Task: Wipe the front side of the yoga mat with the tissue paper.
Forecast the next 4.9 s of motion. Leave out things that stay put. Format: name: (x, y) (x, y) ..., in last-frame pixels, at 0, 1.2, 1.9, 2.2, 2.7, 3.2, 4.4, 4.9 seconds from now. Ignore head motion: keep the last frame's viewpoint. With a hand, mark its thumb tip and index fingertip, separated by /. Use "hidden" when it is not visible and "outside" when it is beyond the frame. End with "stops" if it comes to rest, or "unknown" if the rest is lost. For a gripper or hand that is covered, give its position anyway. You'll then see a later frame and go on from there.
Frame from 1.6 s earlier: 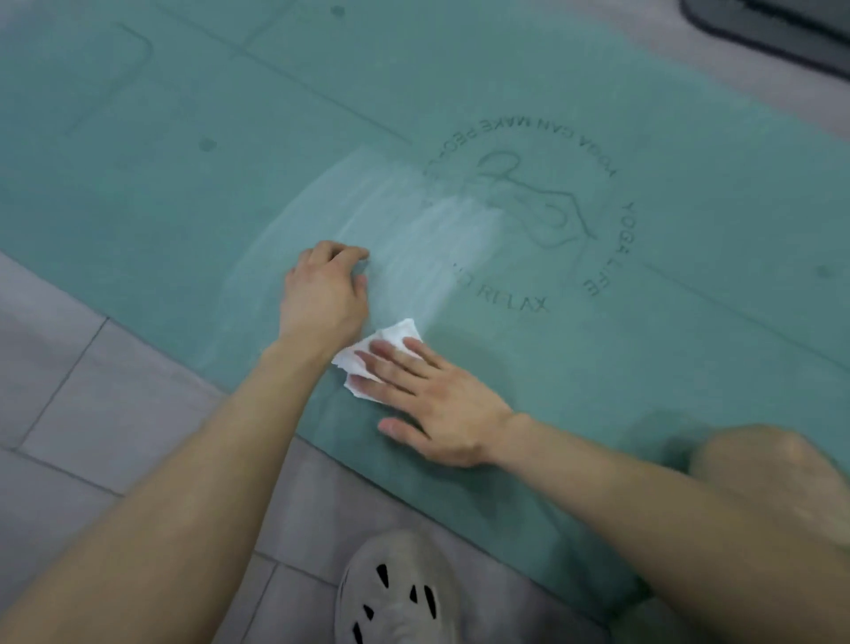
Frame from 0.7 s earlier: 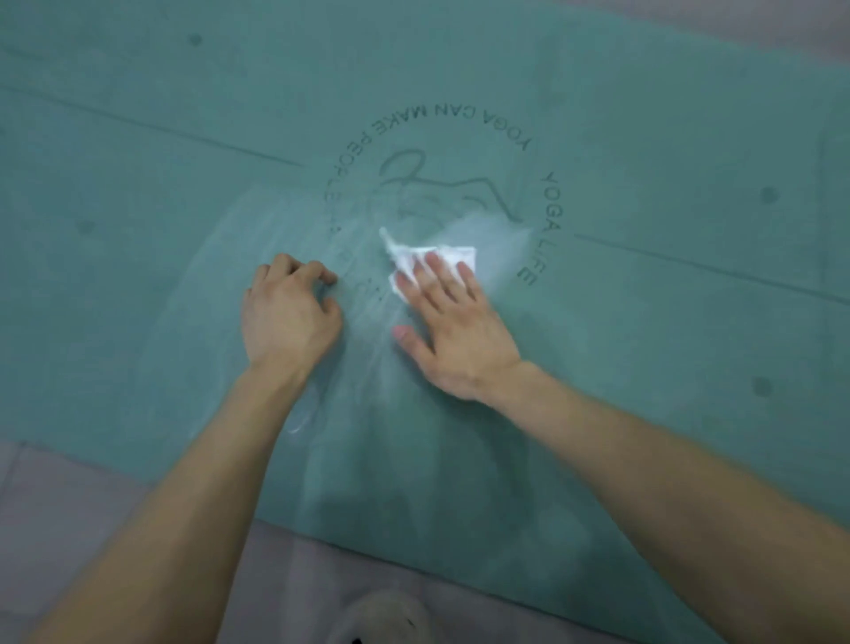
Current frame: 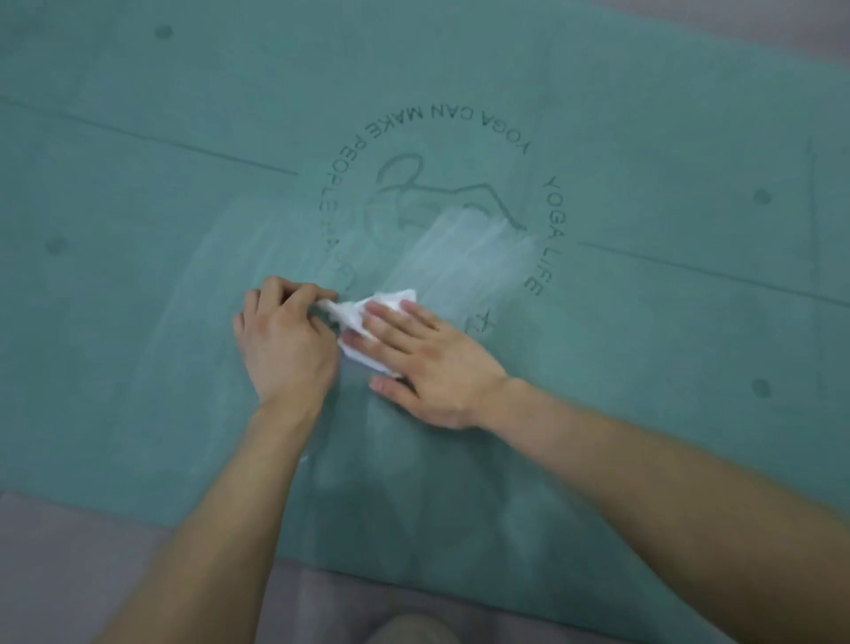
white tissue paper: (376, 328) (470, 254) (482, 400) (467, 283) (380, 290) (296, 428) (407, 533) (304, 437)
left hand: (305, 326)/(327, 303) (410, 500)/(359, 408) (430, 544)/(398, 437) (347, 508)/(301, 454) (238, 541)/(241, 480) (163, 550)/(170, 479) (178, 534)/(146, 470) (223, 507)/(211, 462)
right hand: (374, 377)/(351, 329) (450, 326)/(437, 262) (501, 486)/(459, 422) (456, 338)/(437, 279) (362, 362)/(350, 298) (314, 493)/(270, 441) (429, 604)/(380, 553) (303, 500)/(276, 443)

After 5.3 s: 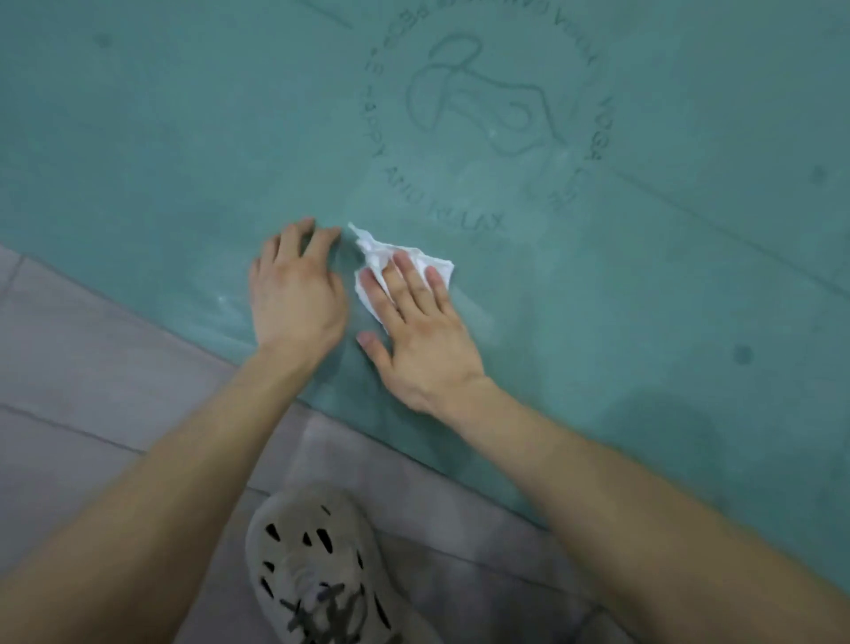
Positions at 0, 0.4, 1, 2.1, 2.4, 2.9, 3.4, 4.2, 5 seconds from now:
white tissue paper: (400, 274) (371, 254) (473, 294) (662, 275) (533, 151) (557, 168) (635, 247) (630, 470) (534, 448)
left hand: (326, 276)/(334, 245) (321, 261)/(320, 246) (397, 258)/(400, 228) (450, 296)/(494, 191) (452, 298)/(492, 190) (449, 299)/(494, 186) (451, 300)/(479, 203) (451, 456)/(467, 397) (440, 472)/(460, 416)
right hand: (367, 331)/(374, 273) (333, 307)/(341, 248) (421, 326)/(452, 278) (618, 288)/(646, 254) (496, 171)/(509, 134) (508, 190)/(528, 155) (589, 265)/(613, 223) (573, 483)/(608, 439) (491, 475)/(515, 424)

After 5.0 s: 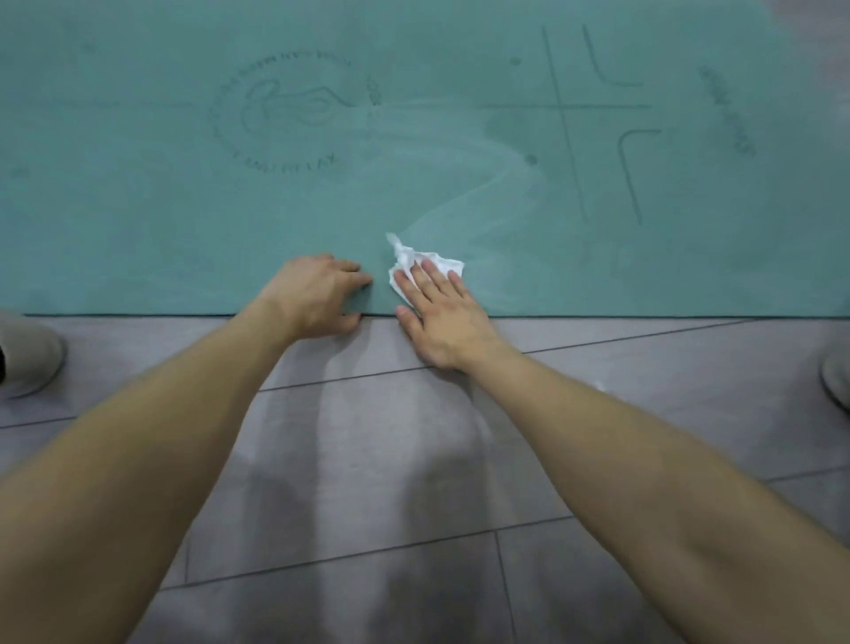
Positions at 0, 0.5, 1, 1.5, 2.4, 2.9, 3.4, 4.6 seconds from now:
white tissue paper: (424, 272) (458, 283) (439, 279) (393, 283) (621, 218) (586, 205) (503, 196) (458, 162)
left hand: (361, 316)/(363, 281) (354, 310)/(362, 298) (388, 316)/(374, 290) (316, 304)/(332, 270) (381, 305)/(374, 232) (350, 304)/(347, 225) (360, 299)/(341, 219) (359, 296)/(341, 217)
right hand: (404, 306)/(406, 268) (431, 318)/(433, 282) (406, 318)/(415, 279) (361, 323)/(371, 282) (576, 235)/(603, 210) (544, 223)/(567, 200) (478, 228)/(486, 201) (438, 188)/(441, 163)

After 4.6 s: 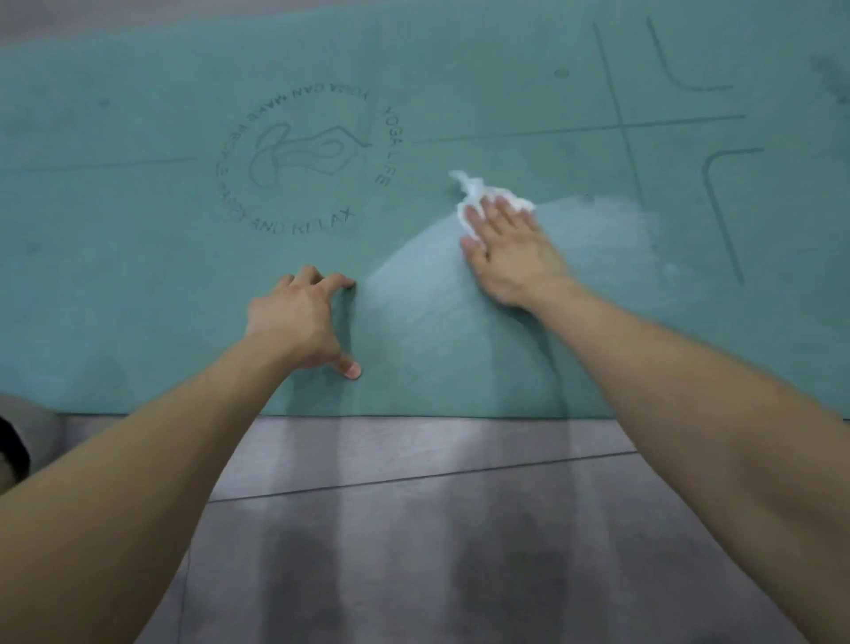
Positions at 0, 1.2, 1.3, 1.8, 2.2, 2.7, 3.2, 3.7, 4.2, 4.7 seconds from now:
white tissue paper: (490, 208) (457, 166) (511, 145) (558, 126) (485, 156) (552, 225) (540, 264) (540, 264) (540, 260) (693, 329)
left hand: (372, 378)/(353, 279) (379, 288)/(353, 225) (380, 287)/(353, 223) (382, 291)/(364, 231) (482, 306)/(463, 243) (475, 310)/(456, 245) (513, 362)/(514, 342) (516, 361)/(516, 354) (510, 277)/(509, 270) (629, 293)/(617, 289)
right hand: (466, 239)/(471, 206) (441, 195)/(443, 163) (473, 163)/(497, 139) (530, 144)/(543, 123) (465, 187)/(463, 164) (515, 274)/(521, 235) (635, 333)/(634, 307) (600, 429)/(580, 367) (621, 444)/(582, 374) (743, 408)/(767, 340)

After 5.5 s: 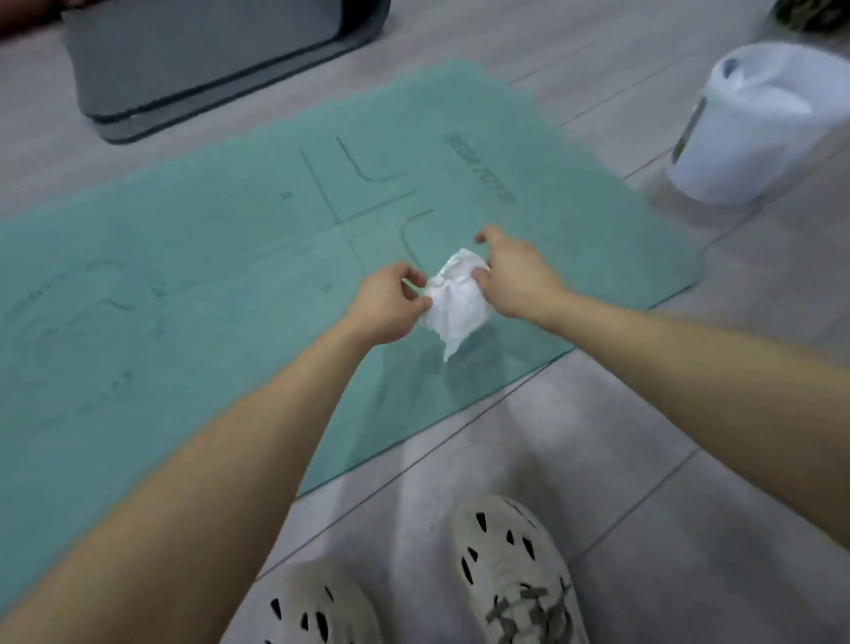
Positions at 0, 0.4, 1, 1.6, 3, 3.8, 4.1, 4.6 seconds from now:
white tissue paper: (457, 300) (460, 318) (483, 292) (421, 362) (421, 234) (392, 217) (335, 223) (435, 200)
left hand: (429, 302)/(423, 290) (398, 386)/(377, 298) (400, 383)/(384, 292) (395, 383)/(382, 297) (356, 340)/(333, 260) (334, 323)/(308, 248) (332, 323)/(310, 250) (332, 325)/(311, 256)
right hand: (479, 272)/(484, 245) (439, 348)/(435, 316) (464, 325)/(460, 288) (417, 397)/(390, 367) (414, 247)/(410, 222) (389, 235)/(383, 214) (327, 243)/(322, 221) (420, 212)/(423, 189)

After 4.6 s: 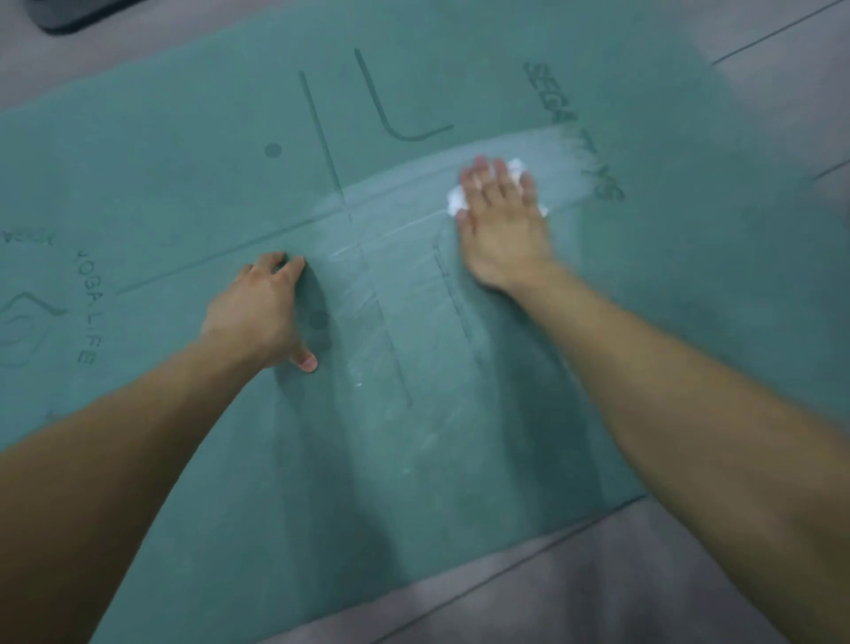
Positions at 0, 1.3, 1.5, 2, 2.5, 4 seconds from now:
white tissue paper: (493, 193) (587, 436) (570, 456) (561, 460) (510, 488) (840, 354)
left hand: (322, 377)/(301, 263) (401, 511)/(383, 428) (397, 511)/(387, 439) (394, 511)/(389, 443) (392, 514)/(388, 445) (602, 412)/(630, 286)
right hand: (466, 207)/(476, 165) (558, 462)/(563, 398) (524, 482)/(536, 412) (509, 492)/(517, 421) (491, 528)/(485, 454) (815, 389)/(814, 330)

